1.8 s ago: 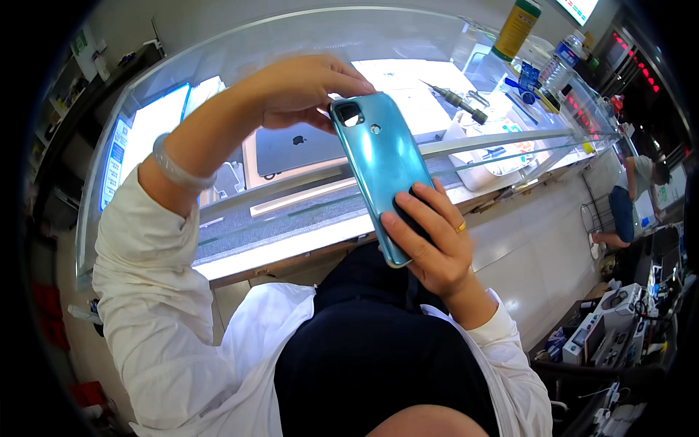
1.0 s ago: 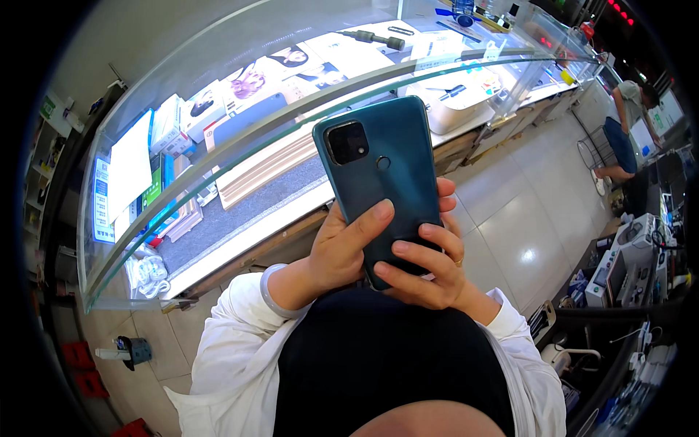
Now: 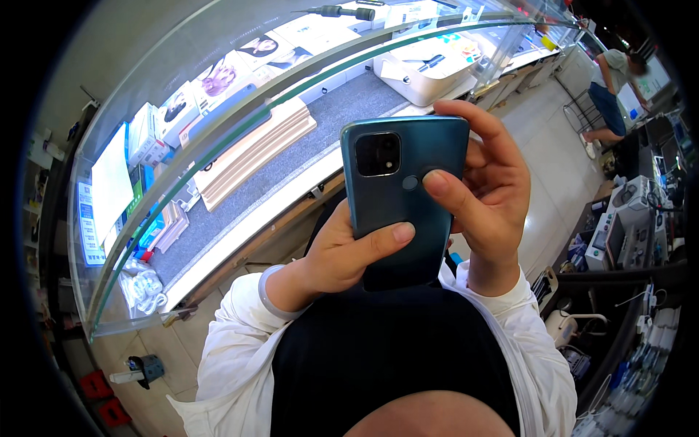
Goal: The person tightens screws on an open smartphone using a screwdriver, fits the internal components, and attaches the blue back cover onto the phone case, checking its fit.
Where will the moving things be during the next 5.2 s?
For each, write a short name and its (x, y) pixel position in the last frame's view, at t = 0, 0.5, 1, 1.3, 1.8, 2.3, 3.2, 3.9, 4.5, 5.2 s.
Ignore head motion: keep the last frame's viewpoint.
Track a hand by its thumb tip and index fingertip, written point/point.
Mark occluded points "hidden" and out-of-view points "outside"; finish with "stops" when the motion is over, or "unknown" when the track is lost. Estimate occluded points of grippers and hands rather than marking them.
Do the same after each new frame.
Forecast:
blue smartphone: (404, 202) (407, 205) (420, 199) (429, 202) (426, 200) (403, 194) (388, 189) (415, 169) (424, 185) (424, 201)
left hand: (409, 224)/(430, 189) (411, 233)/(434, 201) (417, 231)/(416, 216) (418, 240)/(414, 229) (412, 237)/(409, 220) (371, 207)/(365, 184) (382, 203)/(376, 180) (379, 209)/(412, 175) (386, 211)/(430, 209) (428, 253)/(430, 227)
right hand: (433, 183)/(441, 101) (443, 175)/(441, 114) (444, 148)/(438, 112) (443, 165)/(434, 154) (446, 172)/(444, 151) (458, 169)/(461, 156) (426, 195)/(432, 171) (443, 168)/(434, 154) (421, 183)/(440, 106) (427, 186)/(437, 149)

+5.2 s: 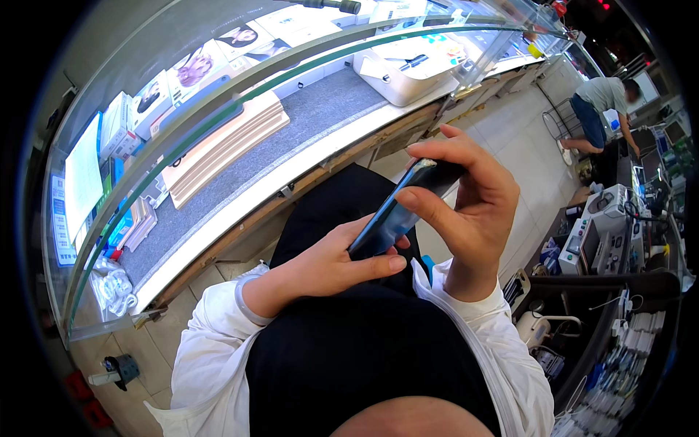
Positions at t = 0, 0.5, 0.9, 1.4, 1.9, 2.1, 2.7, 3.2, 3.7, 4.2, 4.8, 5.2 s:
blue smartphone: (400, 210) (401, 208) (401, 220) (407, 222) (409, 232) (409, 231) (399, 209) (403, 212) (392, 190) (371, 205) (369, 169) (331, 159)
left hand: (402, 264)/(404, 235) (402, 264)/(404, 241) (402, 275)/(404, 265) (398, 269)/(407, 266) (392, 283)/(413, 280) (392, 282)/(412, 279) (378, 251)/(395, 241) (385, 259)/(399, 253) (336, 238)/(351, 191) (335, 216)/(332, 187) (343, 226)/(328, 147) (360, 219)/(296, 121)
right hand: (404, 196)/(417, 157) (404, 192)/(418, 150) (407, 183)/(418, 164) (448, 170)/(432, 147) (445, 196)/(450, 145) (445, 194)/(450, 144) (532, 149)/(534, 145) (497, 157)/(509, 126) (475, 180)/(486, 145) (433, 199)/(452, 173) (451, 174)/(458, 152) (351, 268)/(390, 201)

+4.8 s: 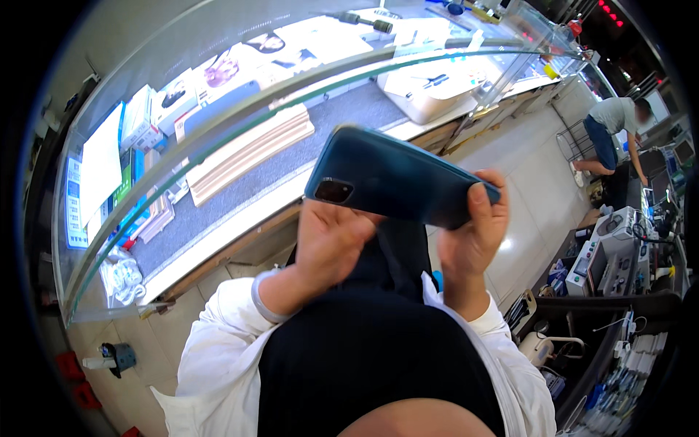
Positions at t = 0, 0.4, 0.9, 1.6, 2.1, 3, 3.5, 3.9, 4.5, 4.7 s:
blue smartphone: (399, 180) (365, 168) (343, 182) (316, 203) (338, 214) (359, 227) (361, 219) (368, 228) (378, 227) (381, 225)
blue and yellow glue tube: (453, 7) (453, 7) (453, 7) outside (448, 147) (335, 177) (342, 174) (358, 179) (365, 180) (363, 180)
small blue glue cap: hidden hidden hidden hidden (419, 187) (408, 204) (401, 216) (408, 222) stops
left hand: (373, 231)/(361, 157) (390, 225)/(331, 130) (365, 231)/(317, 134) (337, 258)/(295, 152) (366, 267)/(329, 167) (349, 212)/(361, 196) (333, 184)/(357, 186) (340, 178)/(372, 190) (349, 181)/(377, 190) (350, 186)/(375, 194)
right hand: (472, 190)/(479, 170) (375, 271)/(417, 211) (406, 207)/(431, 137) outside (443, 172)/(434, 133) (360, 218)/(370, 184) (399, 222)/(402, 216) (402, 226)/(412, 217) (413, 220)/(421, 213) (407, 231)/(413, 220)

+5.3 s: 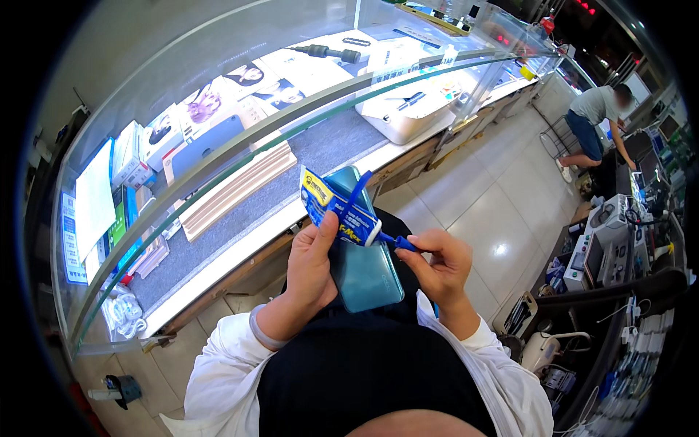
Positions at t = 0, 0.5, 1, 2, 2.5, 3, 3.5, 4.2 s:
blue smartphone: (362, 249) (355, 256) (351, 253) (348, 249) (352, 247) (350, 241) (349, 242) (333, 253)
blue and yellow glue tube: (339, 208) (336, 212) (337, 209) (437, 199) (486, 191) (471, 202) (459, 201) (440, 209)
small blue glue cap: (406, 245) (409, 48) (387, 58) hidden hidden hidden hidden hidden
left hand: (324, 213)/(352, 213) (322, 216)/(351, 214) (337, 225)/(355, 226) (382, 275)/(309, 182) (378, 263)/(308, 182) (366, 254)/(303, 182) (363, 252)/(305, 183) (285, 210)/(346, 202)
right hand: (404, 250)/(409, 243) (415, 59)/(419, 54) (378, 239)/(386, 184) (444, 225)/(437, 190) (487, 219)/(456, 177) (458, 231)/(454, 183) (441, 235)/(442, 184) (429, 233)/(416, 210)

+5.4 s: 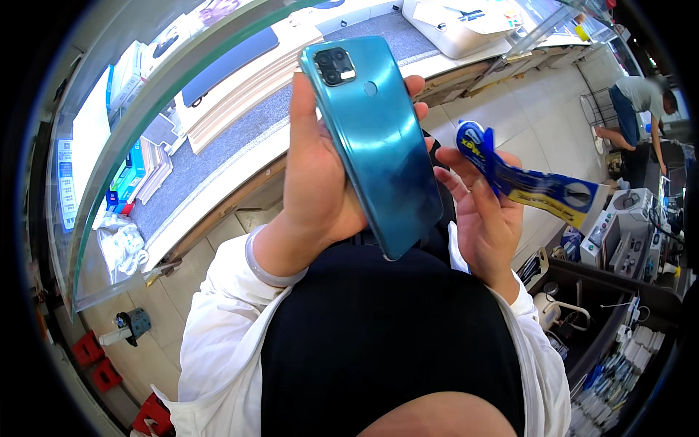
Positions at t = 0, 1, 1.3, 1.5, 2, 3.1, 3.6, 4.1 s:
blue smartphone: (377, 147) (388, 161) (392, 162) (394, 163) (401, 166) (412, 148) (424, 160) (429, 159)
blue and yellow glue tube: (522, 180) (445, 132) (425, 115) (427, 110) (433, 108) (461, 100) (525, 66) (523, 17)
left hand: (293, 73)/(395, 61) (357, 91)/(364, 60) (354, 91)/(379, 55) (359, 91)/(379, 54) (376, 91)/(368, 55) (435, 165)/(382, 81) (444, 205)/(409, 86) (445, 219)/(412, 90)
right hand: (480, 182)/(482, 147) (434, 199)/(495, 121) (408, 214)/(440, 128) (408, 214)/(435, 131) (410, 228)/(442, 131) (414, 235)/(463, 130) (473, 156)/(519, 89) (498, 109)/(519, 32)

